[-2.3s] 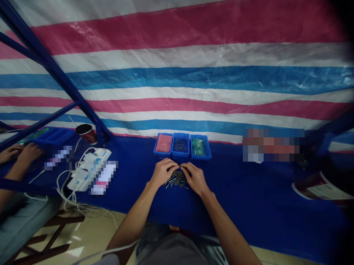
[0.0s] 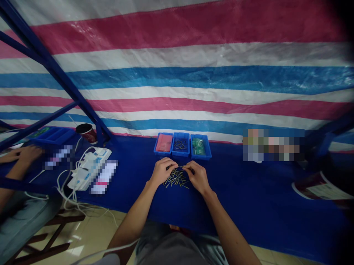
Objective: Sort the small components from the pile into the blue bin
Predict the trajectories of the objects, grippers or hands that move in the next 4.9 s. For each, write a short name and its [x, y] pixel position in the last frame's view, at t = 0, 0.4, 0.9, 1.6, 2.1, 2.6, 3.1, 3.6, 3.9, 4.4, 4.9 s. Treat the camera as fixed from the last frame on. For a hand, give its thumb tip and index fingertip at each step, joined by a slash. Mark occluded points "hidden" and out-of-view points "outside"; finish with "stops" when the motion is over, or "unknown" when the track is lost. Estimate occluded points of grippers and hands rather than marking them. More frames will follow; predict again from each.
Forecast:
small thin dark component: [180, 166] [181, 166] [180, 144] hidden hidden hidden hidden hidden hidden hidden hidden
left hand: [177, 165]/[178, 166] [178, 166]/[179, 166] [178, 145]/[177, 143] [171, 160]/[172, 160] [179, 167]/[180, 164] [178, 166]/[180, 167] stops

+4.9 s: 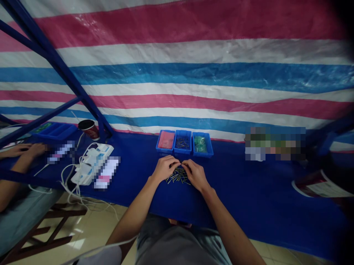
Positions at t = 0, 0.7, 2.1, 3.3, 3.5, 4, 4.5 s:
right hand: [184, 165]/[181, 165] [184, 165]/[186, 171] [184, 165]/[181, 166] stops

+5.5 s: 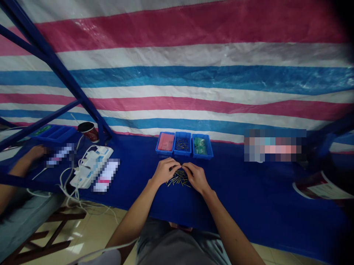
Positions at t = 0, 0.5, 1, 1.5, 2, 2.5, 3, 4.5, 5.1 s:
right hand: [185, 167]/[181, 167] [184, 168]/[181, 169] [184, 168]/[181, 168] [184, 168]/[180, 166] [184, 167]/[186, 175] [185, 167]/[182, 168] [184, 168]/[181, 167] [184, 167]/[185, 173] [184, 167]/[182, 170]

